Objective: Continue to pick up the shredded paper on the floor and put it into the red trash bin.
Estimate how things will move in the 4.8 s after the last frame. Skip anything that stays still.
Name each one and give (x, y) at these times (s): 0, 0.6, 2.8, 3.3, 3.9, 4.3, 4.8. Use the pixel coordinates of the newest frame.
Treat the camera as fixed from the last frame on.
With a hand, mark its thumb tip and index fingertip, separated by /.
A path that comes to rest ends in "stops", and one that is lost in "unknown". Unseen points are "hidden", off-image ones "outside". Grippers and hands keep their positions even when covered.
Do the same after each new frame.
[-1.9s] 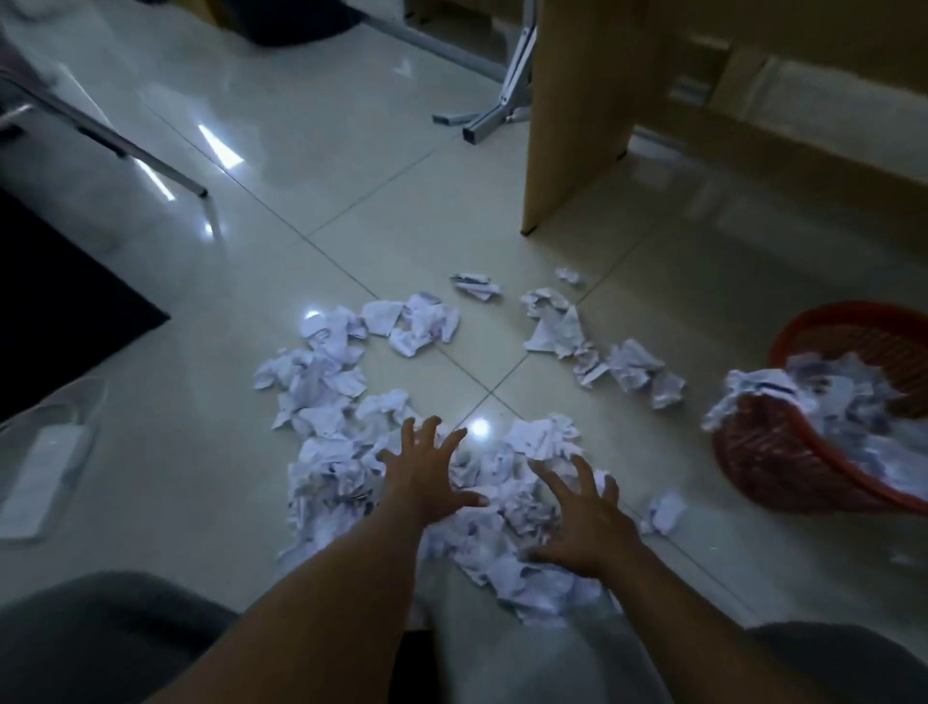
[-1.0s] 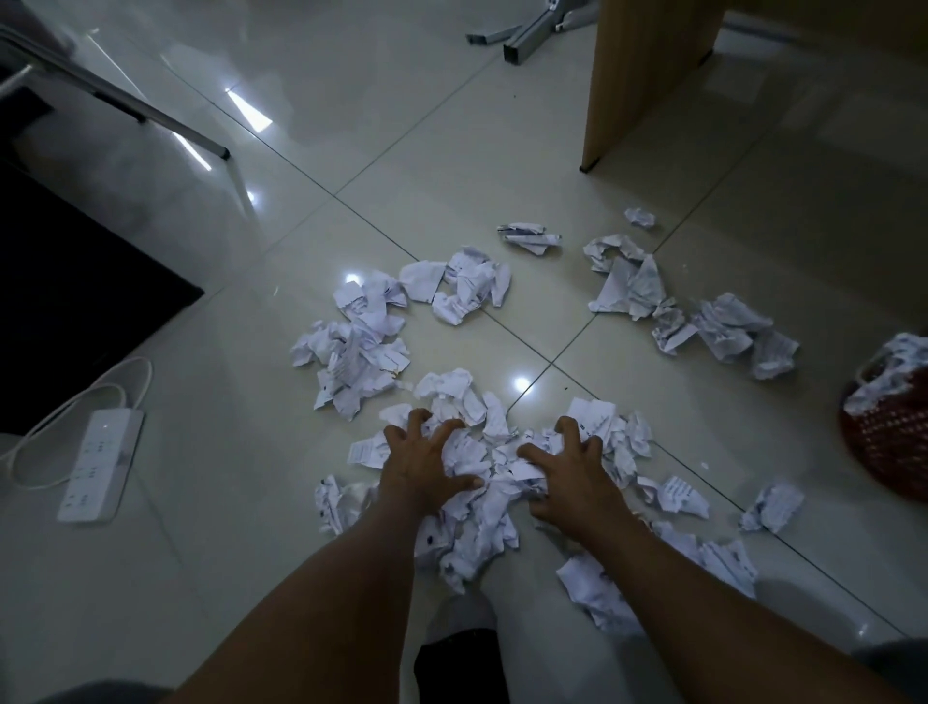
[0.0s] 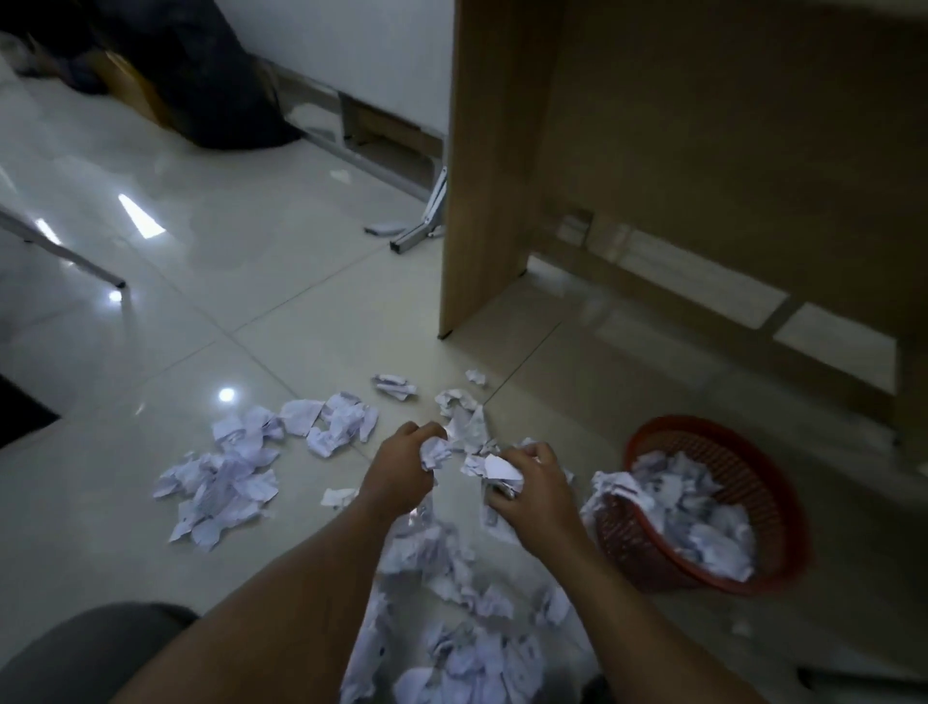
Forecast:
handful of torn white paper: (432, 456) (684, 369) hidden (692, 490) hidden hidden hidden
handful of torn white paper: (500, 476) (719, 475) (706, 497) (702, 511) hidden hidden hidden
left hand: (425, 472)/(445, 447) (667, 380)/(692, 353) unknown
right hand: (491, 493)/(492, 461) (709, 482)/(721, 456) (656, 519)/(710, 473) (684, 533)/(711, 465) (667, 479)/(674, 456) (490, 522)/(506, 464) (470, 488)/(501, 431)

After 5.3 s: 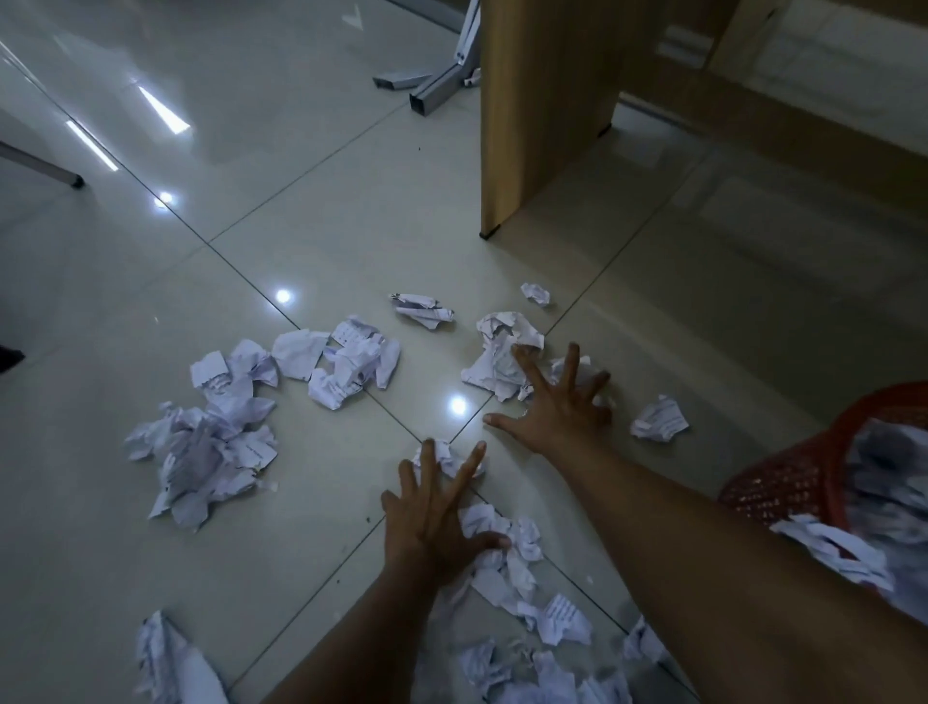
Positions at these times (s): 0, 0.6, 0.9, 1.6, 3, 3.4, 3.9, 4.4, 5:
bunch of white paper scraps: (471, 515) (475, 528) (484, 541) (529, 589) (922, 411) outside outside outside outside
bunch of crumpled white paper: (503, 370) (510, 436) (544, 438) (576, 442) outside outside outside outside outside
left hand: (512, 533)/(481, 442) (467, 543)/(473, 519) (498, 545)/(489, 524) (560, 654)/(564, 561) (810, 394)/(919, 348) outside outside outside outside
right hand: (482, 416)/(520, 345) (527, 456)/(518, 436) (561, 438)/(559, 420) (588, 455)/(592, 432) outside outside outside outside outside

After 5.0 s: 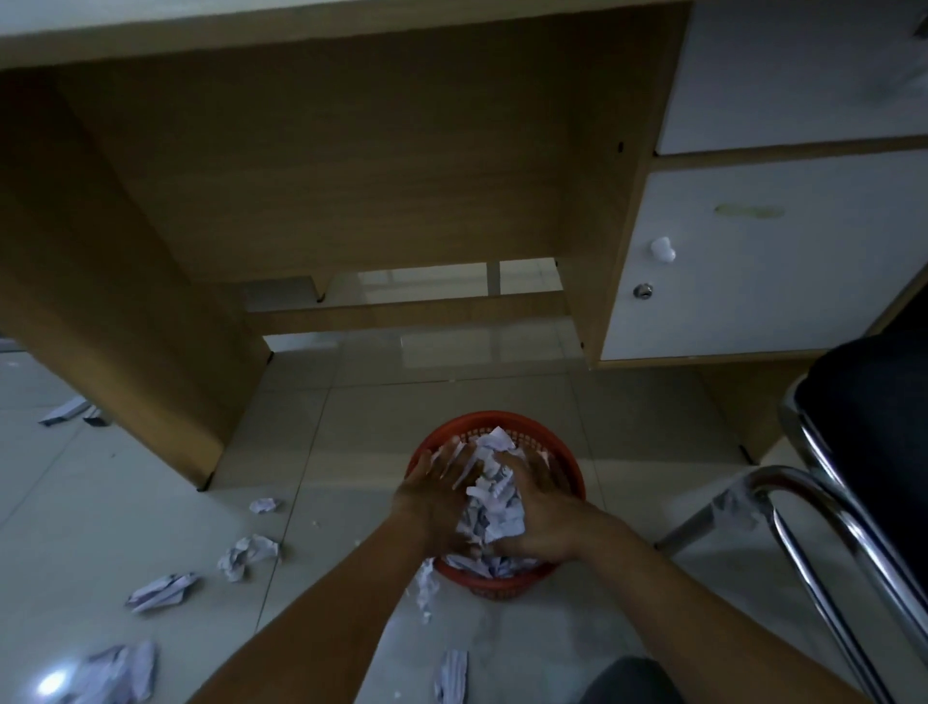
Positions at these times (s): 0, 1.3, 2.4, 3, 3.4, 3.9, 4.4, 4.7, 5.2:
bunch of white paper scraps: (486, 486) (482, 511) hidden hidden hidden hidden hidden hidden hidden
left hand: (481, 544)/(482, 459) (484, 528)/(499, 462) (402, 532)/(419, 518) (492, 537)/(480, 462) (495, 546)/(488, 482) (491, 538)/(484, 479) (404, 537)/(399, 516) (310, 653)/(294, 646) outside
right hand: (486, 545)/(500, 446) (486, 571)/(493, 474) (456, 535)/(446, 523) (496, 513)/(480, 453) (497, 542)/(482, 472) (480, 533)/(470, 460) (439, 535)/(431, 471) (347, 672)/(327, 599) outside/(378, 696)

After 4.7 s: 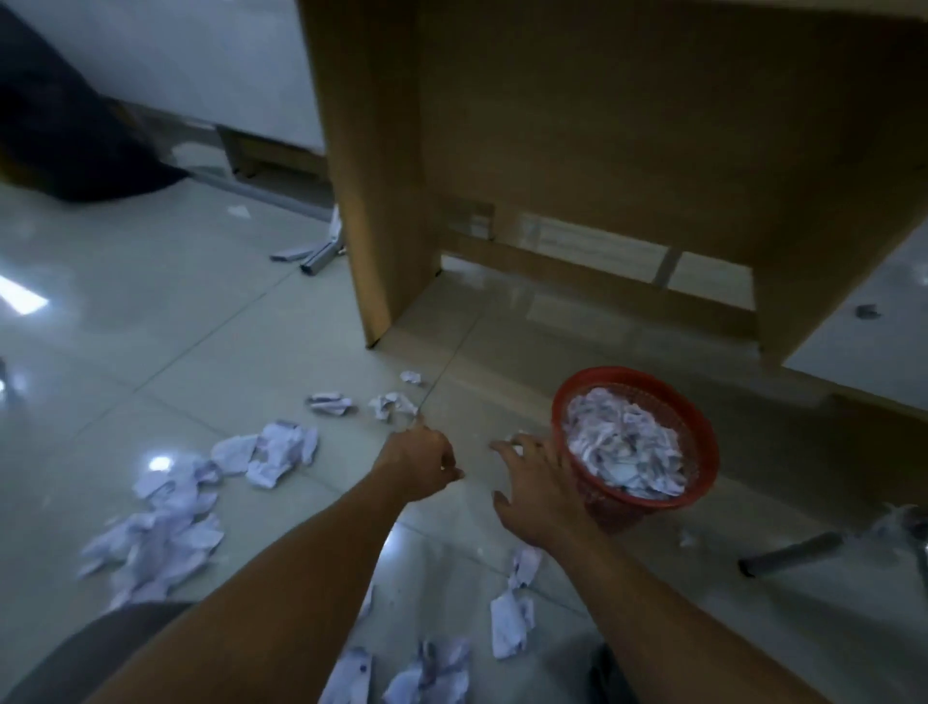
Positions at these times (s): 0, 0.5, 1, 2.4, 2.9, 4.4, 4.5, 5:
large clump of shredded paper: (152, 549) (152, 549) (152, 549) (148, 535) (171, 518) (282, 519) (301, 494) (482, 402)
crumpled white paper wad: (432, 672) (432, 672) (409, 678) (327, 575) (324, 570) (345, 518) (368, 484) (527, 417)
left hand: (468, 470)/(451, 463) (396, 646)/(372, 563) outside/(380, 605) (238, 543)/(199, 494) (244, 531)/(177, 476) (277, 525)/(286, 497) (293, 500)/(305, 468) (455, 400)/(468, 379)
right hand: (494, 491)/(491, 439) (457, 625)/(476, 539) outside/(422, 600) (358, 587)/(332, 573) (352, 583)/(330, 566) (367, 537)/(353, 515) (387, 507)/(373, 480) (528, 448)/(517, 404)

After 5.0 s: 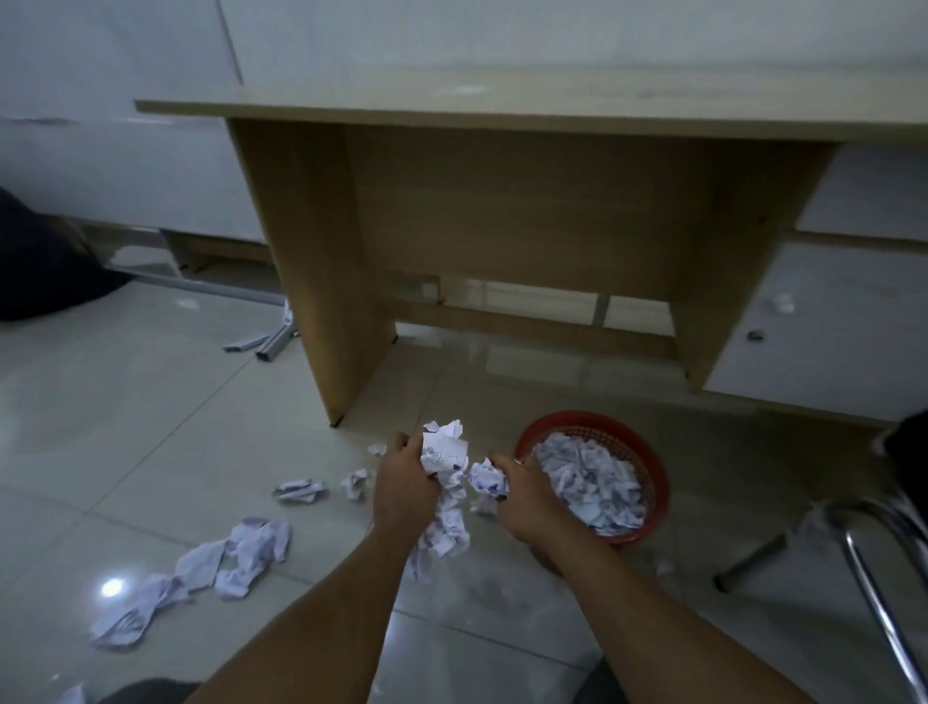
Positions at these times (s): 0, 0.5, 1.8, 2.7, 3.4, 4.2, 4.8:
large clump of shredded paper: (444, 472) (590, 403) (597, 468) (591, 482) (581, 492) (582, 497) (585, 484)
crumpled white paper wad: (489, 478) (611, 470) (617, 481) hidden hidden hidden hidden
left hand: (424, 469)/(434, 446) (576, 398)/(573, 370) (586, 525)/(597, 434) (592, 526)/(615, 455) (573, 521)/(599, 465) (577, 526)/(594, 463) (588, 507)/(588, 453)
right hand: (499, 504)/(483, 462) (599, 491)/(604, 444) (593, 488)/(609, 422) (589, 523)/(603, 465) (581, 532)/(590, 456) (588, 539)/(593, 470) (589, 511)/(588, 452)

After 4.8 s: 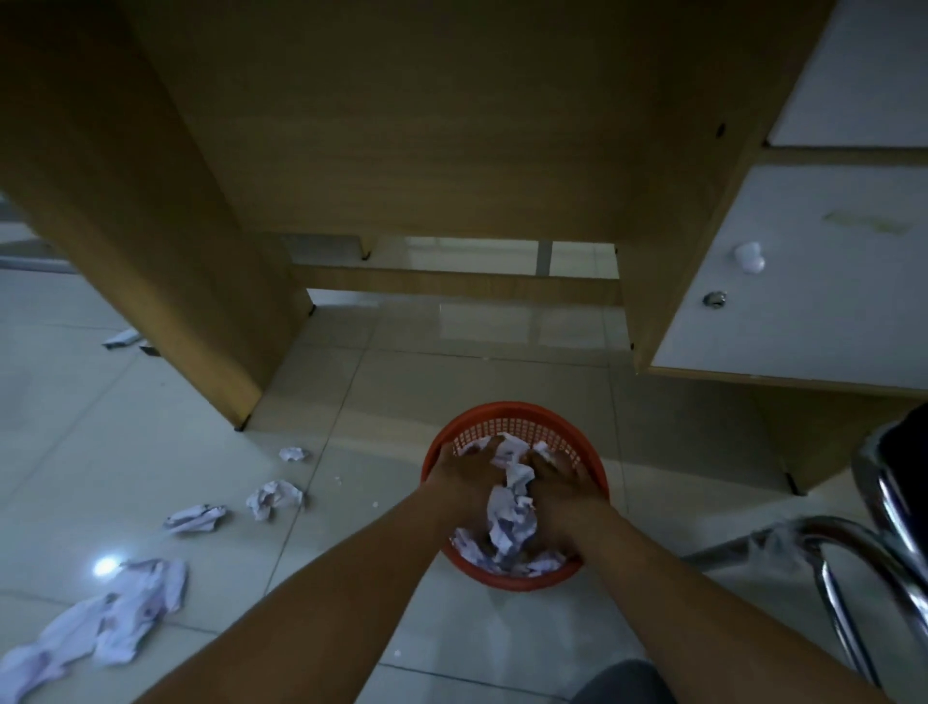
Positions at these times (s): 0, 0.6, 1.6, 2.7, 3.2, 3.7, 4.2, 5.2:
large clump of shredded paper: (508, 501) (480, 511) hidden hidden hidden hidden hidden hidden
small crumpled paper piece: (410, 503) (410, 503) (410, 503) (419, 496) (356, 526) (364, 525) (268, 535) (200, 584)
curled paper scrap: (274, 496) (274, 496) (274, 496) (274, 496) (274, 496) (299, 479) hidden hidden
cluster of torn paper sheets: (128, 607) (128, 607) (128, 607) (128, 607) (128, 607) (128, 607) (128, 607) (102, 628)
left hand: (510, 533)/(513, 456) (443, 526)/(448, 499) (279, 656)/(276, 612) (269, 545)/(262, 543) (295, 506)/(269, 459) (302, 482)/(299, 464) (184, 531)/(184, 505) (130, 620)/(116, 633)
right hand: (512, 537)/(512, 456) (507, 530)/(501, 487) (342, 630)/(344, 587) (383, 526)/(368, 490) (358, 525)/(335, 510) (358, 522)/(349, 517) (260, 540)/(249, 530) (183, 582)/(151, 545)

